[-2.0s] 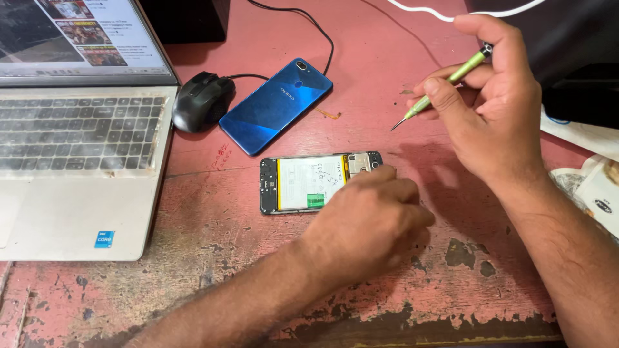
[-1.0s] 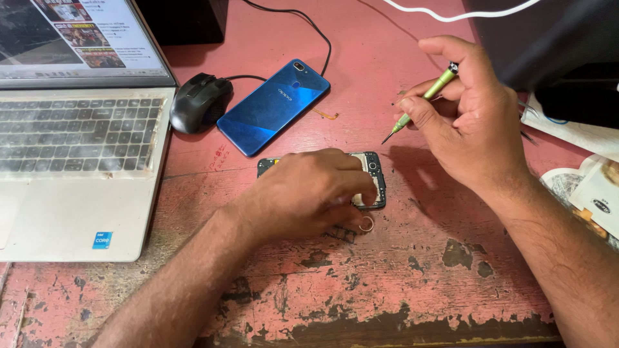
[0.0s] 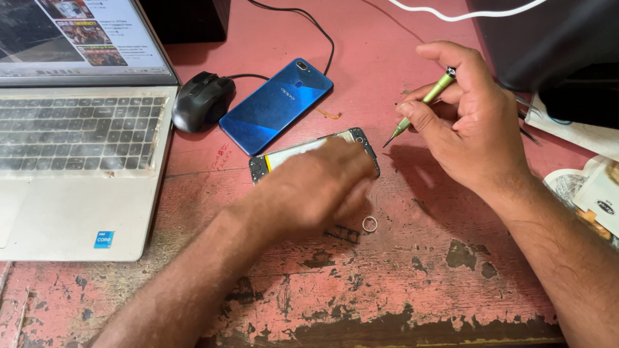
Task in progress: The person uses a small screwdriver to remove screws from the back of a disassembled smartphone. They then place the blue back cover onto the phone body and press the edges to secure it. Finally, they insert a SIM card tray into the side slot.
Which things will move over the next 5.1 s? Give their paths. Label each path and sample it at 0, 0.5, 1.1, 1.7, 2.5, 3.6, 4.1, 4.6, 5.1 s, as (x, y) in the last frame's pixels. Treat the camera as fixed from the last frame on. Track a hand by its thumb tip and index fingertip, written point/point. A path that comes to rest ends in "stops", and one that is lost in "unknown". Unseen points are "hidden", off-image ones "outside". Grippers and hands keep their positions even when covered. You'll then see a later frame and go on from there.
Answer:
green precision screwdriver: (421, 106) (424, 103) (409, 113) (407, 113) (395, 120) (403, 112) (398, 116) (397, 122) (396, 123)
opened smartphone body with exposed battery: (314, 165) (325, 184) stops
left hand: (365, 188)/(361, 177) (347, 151)/(334, 154) (364, 164)/(351, 153) (361, 160)/(373, 148) (354, 164)/(372, 151) (367, 154)/(369, 151) stops
right hand: (405, 104)/(425, 54) (412, 100)/(434, 46) (395, 114)/(424, 61) (387, 108)/(409, 59) (376, 129)/(389, 79) (388, 114)/(409, 65) (383, 119)/(398, 67) (374, 127)/(390, 82) (379, 125)/(394, 77)

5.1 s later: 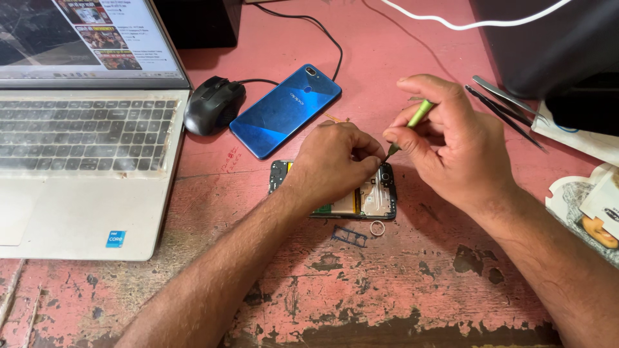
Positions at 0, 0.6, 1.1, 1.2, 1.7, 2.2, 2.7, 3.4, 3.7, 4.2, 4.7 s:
green precision screwdriver: (407, 129) (415, 122) (421, 116) (419, 118) (414, 122) (409, 123) (405, 127) (407, 124) (398, 129) (406, 125) (406, 126)
right hand: (390, 130)/(407, 84) (395, 122)/(420, 78) (402, 113)/(428, 71) (400, 112)/(424, 69) (391, 127)/(422, 73) (389, 132)/(413, 74) (384, 138)/(403, 81) (391, 132)/(407, 75) (384, 135)/(388, 84) (392, 131)/(411, 70) (390, 136)/(404, 76)

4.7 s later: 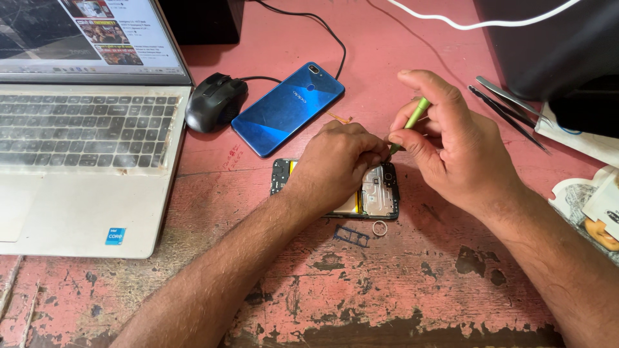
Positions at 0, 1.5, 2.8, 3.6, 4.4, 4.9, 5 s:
green precision screwdriver: (409, 127) (403, 135) (408, 135) (406, 130) (402, 136) stops
left hand: (384, 155)/(383, 156) (380, 158)/(375, 153) (361, 171)/(367, 113) (360, 170)/(367, 122) (358, 172)/(369, 123) (357, 171)/(364, 122) (358, 170)/(368, 125)
right hand: (392, 137)/(407, 77) (379, 144)/(396, 90) (391, 134)/(396, 72) (396, 139)/(408, 69) (383, 139)/(385, 79) (389, 141)/(384, 86) (390, 130)/(385, 78)

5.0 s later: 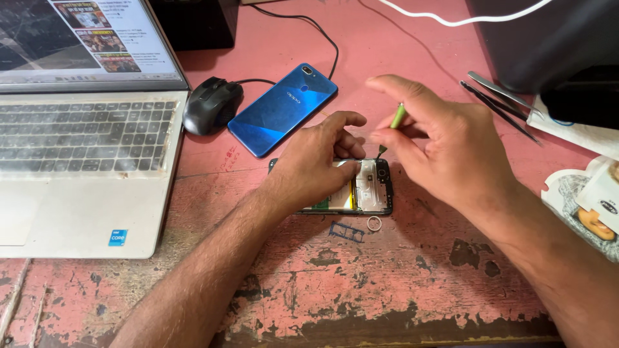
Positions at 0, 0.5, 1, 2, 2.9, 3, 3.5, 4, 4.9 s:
green precision screwdriver: (391, 130) (389, 129) (386, 130) (394, 128) (437, 98) (436, 99) (433, 102) (432, 102) (423, 145)
small white ring: (374, 223) (374, 223) (374, 223) (374, 223) hidden hidden hidden (419, 220) (418, 220)
left hand: (352, 168)/(361, 122) (353, 166)/(359, 121) (353, 166)/(360, 120) (354, 165)/(366, 132) (381, 240)/(379, 232) (394, 227)/(390, 216) (372, 219)/(395, 219) (417, 210)/(420, 192) (353, 221)/(350, 125)
right hand: (381, 126)/(372, 75) (372, 126)/(363, 73) (373, 131)/(362, 78) (374, 126)/(371, 72) (426, 94)/(455, 48) (421, 91)/(450, 49) (417, 95)/(442, 48) (418, 98)/(442, 48) (393, 161)/(396, 151)

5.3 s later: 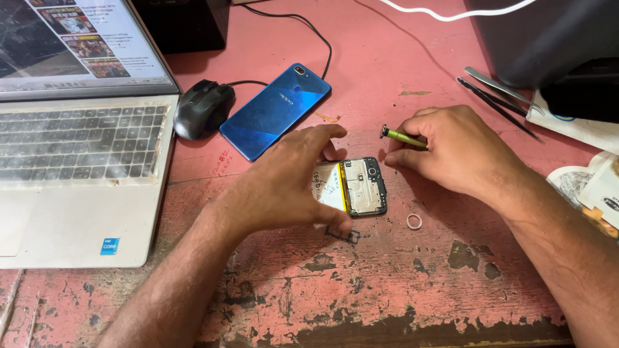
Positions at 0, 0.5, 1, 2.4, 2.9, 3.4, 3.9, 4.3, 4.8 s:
green precision screwdriver: (414, 142) (411, 143) (404, 145) (414, 110) (418, 108) (429, 107) (421, 120) (400, 166) (399, 171)
left hand: (351, 231)/(339, 132) (337, 160)/(342, 137) (341, 156)/(340, 137) (366, 184)/(367, 175) (372, 175)/(374, 164) (367, 169)/(369, 166) (372, 173)/(370, 164) (374, 203)/(375, 197) (372, 214)/(376, 200)
right hand: (382, 161)/(393, 151) (382, 159)/(395, 148) (379, 161)/(390, 149) (397, 127)/(440, 38) (399, 124)/(446, 41) (407, 120)/(464, 51) (400, 133)/(426, 64) (385, 187)/(375, 133) (385, 198)/(377, 154)

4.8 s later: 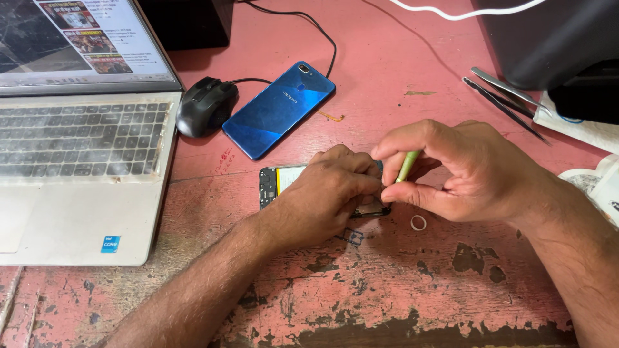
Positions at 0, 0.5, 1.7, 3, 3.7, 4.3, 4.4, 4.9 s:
green precision screwdriver: (404, 171) (402, 178) (413, 176) (472, 113) (444, 107) (442, 192) (437, 200) (438, 202)
opened smartphone body with exposed battery: (325, 190) (326, 191) (327, 191) (329, 193) (292, 135) (276, 117) (277, 118) (303, 148)
left hand: (375, 214)/(379, 200) (364, 193)/(364, 171) (345, 198)/(348, 161) (351, 224)/(342, 154) (279, 101)/(284, 112) (251, 73)/(268, 77) (251, 74)/(268, 78) (292, 110)/(299, 120)
right hand: (389, 198)/(382, 154) (396, 196)/(369, 157) (399, 198)/(359, 118) (457, 90)/(458, 27) (428, 112)/(429, 100) (438, 234)/(434, 221) (438, 256)/(438, 233) (439, 233)/(438, 231)

